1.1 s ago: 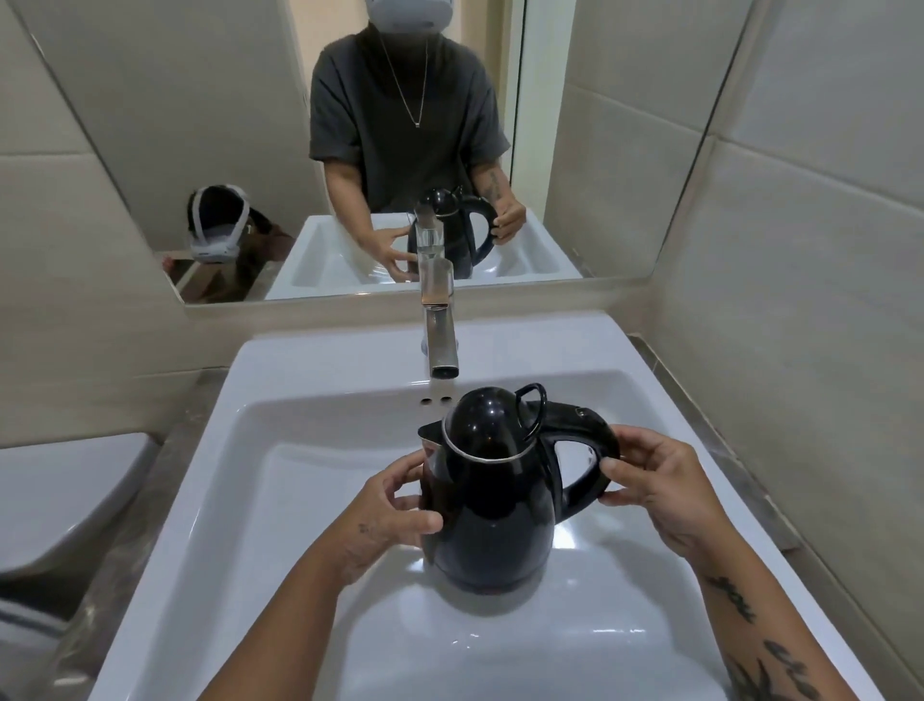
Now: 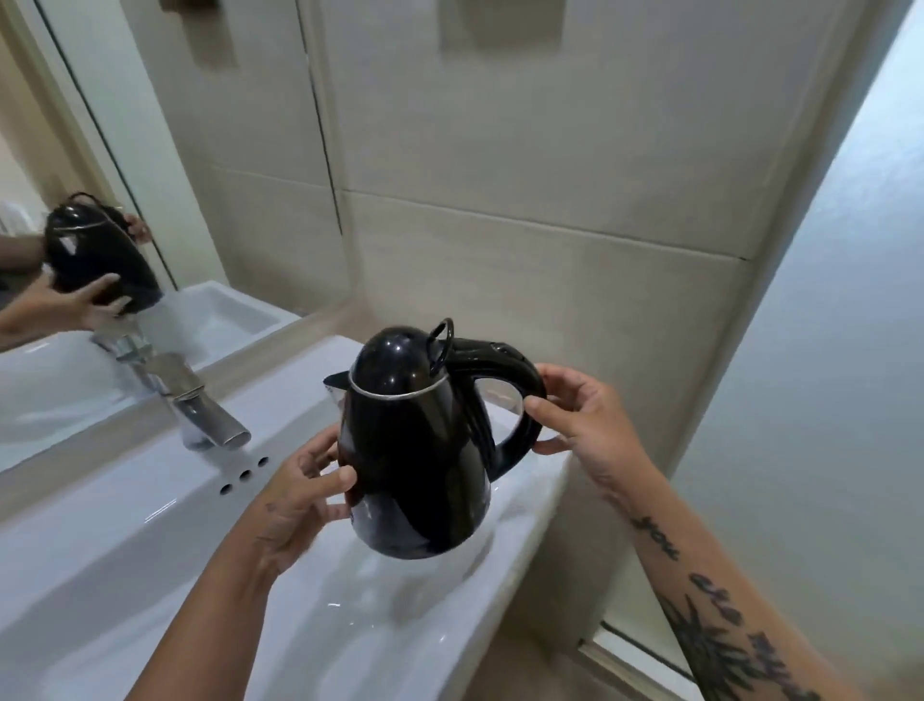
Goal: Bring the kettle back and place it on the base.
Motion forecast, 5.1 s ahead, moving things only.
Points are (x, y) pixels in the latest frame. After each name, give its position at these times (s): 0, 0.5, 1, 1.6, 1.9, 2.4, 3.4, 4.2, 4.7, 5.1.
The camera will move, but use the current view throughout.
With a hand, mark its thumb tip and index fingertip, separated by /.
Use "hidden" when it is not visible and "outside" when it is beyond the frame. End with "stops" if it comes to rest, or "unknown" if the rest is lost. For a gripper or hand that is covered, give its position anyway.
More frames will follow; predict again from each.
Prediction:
black electric kettle: (414, 451) (613, 519) outside hidden hidden hidden hidden hidden hidden hidden
left hand: (356, 498)/(381, 432) (525, 552)/(567, 474) outside unknown
right hand: (522, 402)/(522, 373) (802, 516)/(827, 482) outside unknown

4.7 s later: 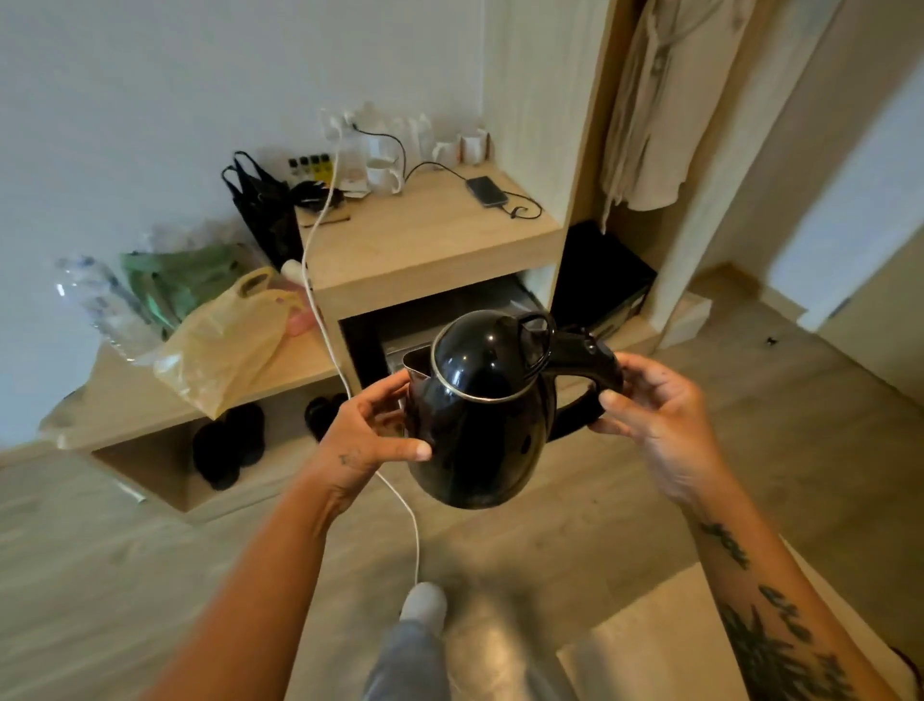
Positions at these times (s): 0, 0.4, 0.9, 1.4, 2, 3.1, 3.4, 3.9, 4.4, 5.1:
black electric kettle: (482, 413) (517, 308) (599, 295) (789, 284) outside outside outside outside outside outside
left hand: (439, 465)/(426, 377) (480, 333)/(490, 270) (548, 283)/(587, 260) (737, 269)/(780, 265) (917, 281)/outside outside outside (895, 620)/outside (834, 630)/outside (815, 639)/outside
right hand: (591, 392)/(600, 361) (604, 312)/(627, 299) (693, 339)/(711, 315) (882, 312)/(920, 331) outside outside outside outside outside outside

